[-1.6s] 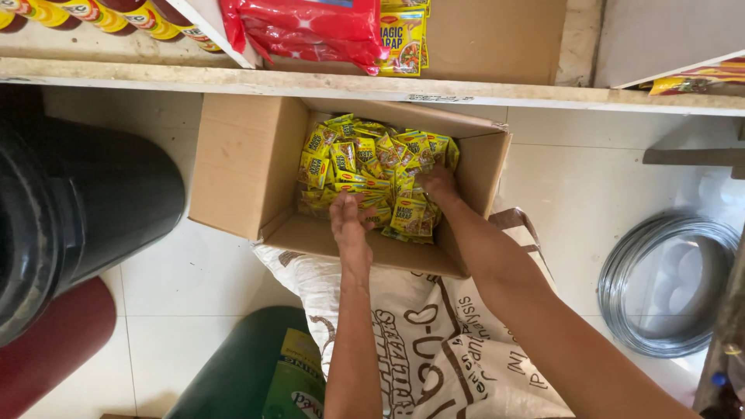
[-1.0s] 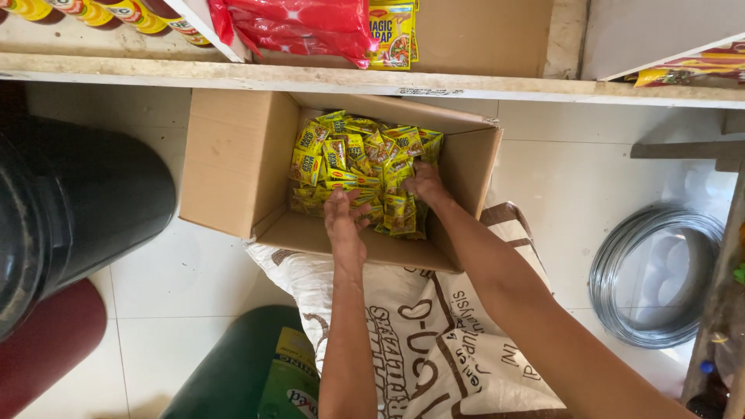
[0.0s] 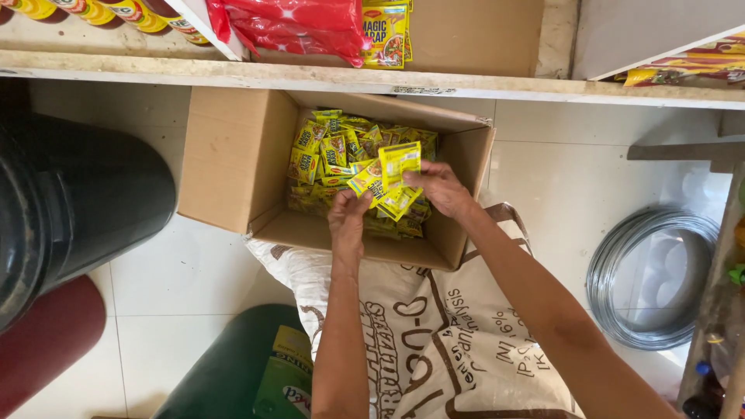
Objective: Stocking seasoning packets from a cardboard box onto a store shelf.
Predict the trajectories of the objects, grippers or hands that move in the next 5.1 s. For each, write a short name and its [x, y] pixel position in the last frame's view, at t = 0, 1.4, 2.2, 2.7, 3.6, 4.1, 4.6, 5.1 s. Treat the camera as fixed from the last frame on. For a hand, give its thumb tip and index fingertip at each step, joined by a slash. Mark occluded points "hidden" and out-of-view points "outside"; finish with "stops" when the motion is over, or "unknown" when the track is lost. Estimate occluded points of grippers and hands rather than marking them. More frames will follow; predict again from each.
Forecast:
yellow Magic Sarap seasoning packets: [390, 180] [384, 194] [343, 180] [335, 182] [320, 186] [326, 167] stops
green and yellow Knorr packet: hidden hidden hidden [372, 186] [350, 187] [339, 185] [339, 186] [344, 187]
left hand: [369, 196]/[358, 195] [372, 201]/[364, 188] [350, 197]/[332, 190] [364, 195]/[360, 191] [344, 198]/[339, 196] [334, 198]/[329, 194] [340, 196]/[326, 189] [333, 193]/[329, 191]
right hand: [405, 177]/[397, 167] [412, 189]/[395, 160] [408, 202]/[411, 190] [381, 171]/[376, 165] [400, 217]/[404, 207] [406, 190]/[403, 168] [396, 184]/[400, 181] [409, 170]/[405, 160]

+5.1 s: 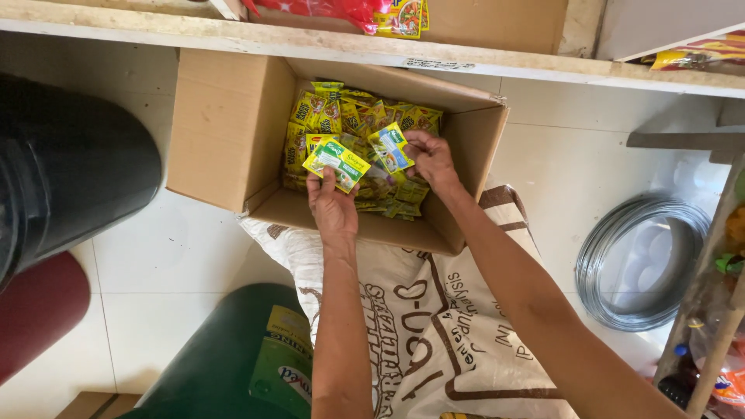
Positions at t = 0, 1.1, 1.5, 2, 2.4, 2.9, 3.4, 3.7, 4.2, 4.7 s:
green and yellow Knorr packet: [338, 164] [373, 167] [377, 157] [387, 184] [389, 181] [377, 171] outside outside outside outside
left hand: [326, 170]/[321, 167] [359, 178]/[350, 170] [375, 184]/[371, 183] [378, 182]/[374, 173] [378, 180]/[374, 174] [365, 176]/[355, 171] [362, 173]/[364, 162] stops
right hand: [405, 148]/[401, 137] [393, 163]/[390, 159] [408, 142]/[399, 137] [396, 158]/[391, 149] [393, 154]/[395, 142] [400, 176]/[400, 171] [492, 8]/outside outside outside outside

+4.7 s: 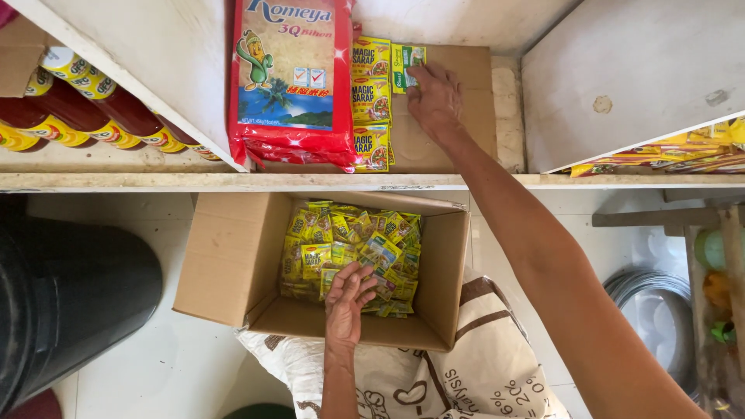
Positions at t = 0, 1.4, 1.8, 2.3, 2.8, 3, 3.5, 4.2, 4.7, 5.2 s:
green and yellow Knorr packet: [409, 68] [503, 65] [500, 81] stops
blue and yellow Knorr packet: [380, 251] [380, 251] [380, 251] [376, 243] [366, 259] [366, 276] [359, 265] [363, 262] [384, 233] [400, 239]
left hand: [355, 277]/[357, 265] [354, 276]/[355, 261] [328, 272]/[310, 272] [318, 270]/[314, 267] [348, 269]/[323, 264] [357, 274]/[350, 269] [351, 273]/[341, 267] [355, 269]/[349, 267] [351, 264]/[354, 264] [360, 269]/[357, 265]
right hand: [413, 92]/[410, 70] [492, 101]/[499, 80] [415, 206]/[416, 204] [386, 250]/[389, 232] [374, 252]/[371, 246] [369, 261]/[366, 255] [370, 263]/[370, 261] [372, 270]/[371, 267] [392, 249]/[388, 241] [425, 239]/[417, 230]

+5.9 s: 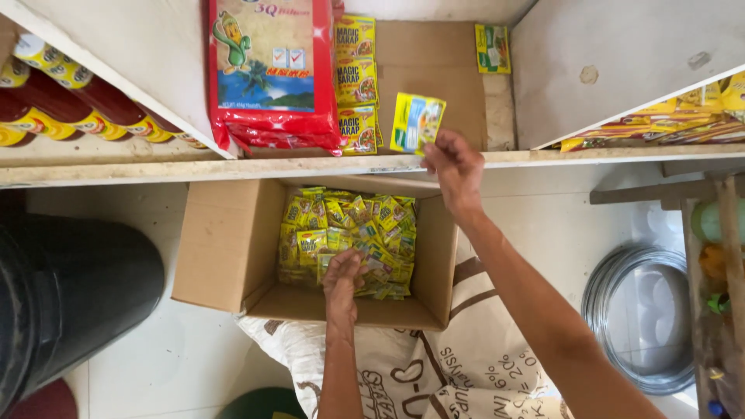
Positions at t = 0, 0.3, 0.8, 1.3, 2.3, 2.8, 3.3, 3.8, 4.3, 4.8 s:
green and yellow Knorr packet: [492, 49] [492, 49] [492, 49] [489, 41] [428, 38] [427, 37] [425, 35] [425, 35] [427, 40] [428, 46]
blue and yellow Knorr packet: [417, 125] [402, 63] [395, 46] stops
right hand: [427, 147]/[430, 137] [410, 80]/[420, 63] [404, 58]/[404, 46] [459, 60]/[463, 52] [420, 67]/[428, 56] [429, 69]/[421, 53] [397, 75]/[398, 54] [397, 68]/[404, 43] [426, 70]/[421, 53] [382, 123]/[385, 126]

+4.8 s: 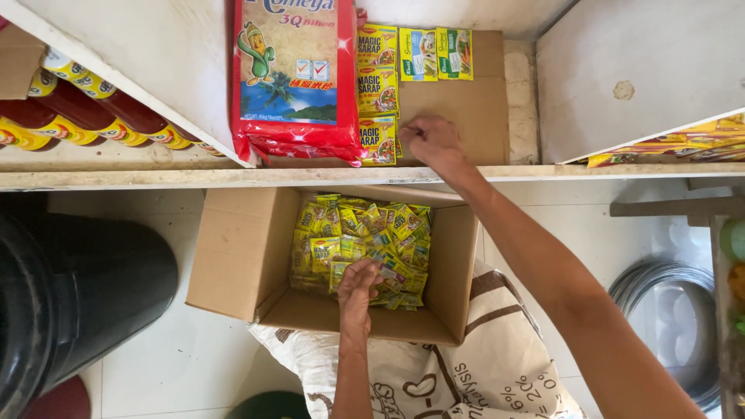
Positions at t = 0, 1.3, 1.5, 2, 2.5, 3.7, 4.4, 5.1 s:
blue and yellow Knorr packet: hidden hidden hidden [385, 239] [383, 240] [373, 260] [374, 247] [363, 270]
left hand: [373, 268]/[370, 262] [375, 265]/[372, 261] [370, 267]/[365, 261] [342, 260]/[333, 258] [330, 264]/[325, 263] [367, 266]/[360, 260] [358, 264]/[340, 248] [355, 263]/[353, 254]
right hand: [402, 132]/[406, 135] [394, 130]/[404, 108] [396, 155]/[401, 141] [398, 250]/[397, 234] [392, 250]/[396, 229] [373, 265]/[368, 255] [382, 258]/[379, 227] [388, 273]/[374, 268]

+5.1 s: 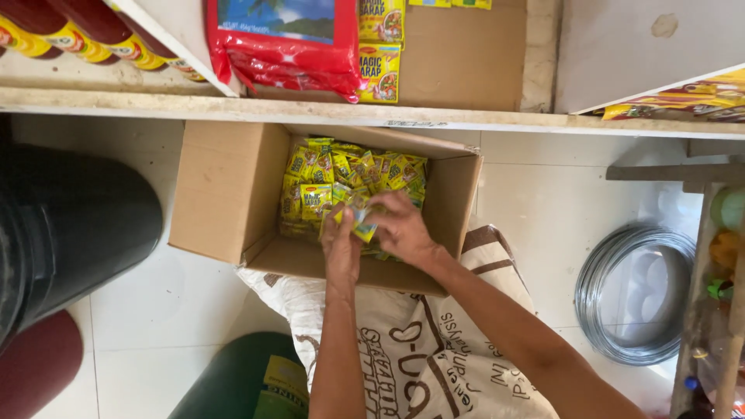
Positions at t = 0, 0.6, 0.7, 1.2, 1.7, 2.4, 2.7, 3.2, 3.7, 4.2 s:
blue and yellow Knorr packet: [356, 220] [360, 231] [362, 231] [427, 95] [431, 54] [431, 42] [432, 41] [425, 45] [418, 35] [420, 38]
left hand: [347, 213]/[345, 204] [353, 219]/[339, 212] [356, 220]/[343, 212] [345, 215]/[346, 206] [345, 215]/[347, 206] [347, 216]/[349, 207] [347, 214]/[349, 205] [383, 217]/[370, 197] [424, 93]/[414, 64] [425, 103]/[414, 66]
right hand: [382, 224]/[368, 217] [369, 231]/[367, 224] [372, 229]/[372, 224] [438, 109]/[439, 107] [450, 54]/[452, 52] [450, 52]/[451, 50] [445, 48]/[454, 29] [430, 56]/[436, 34] [431, 52]/[431, 28] [436, 51]/[443, 27]

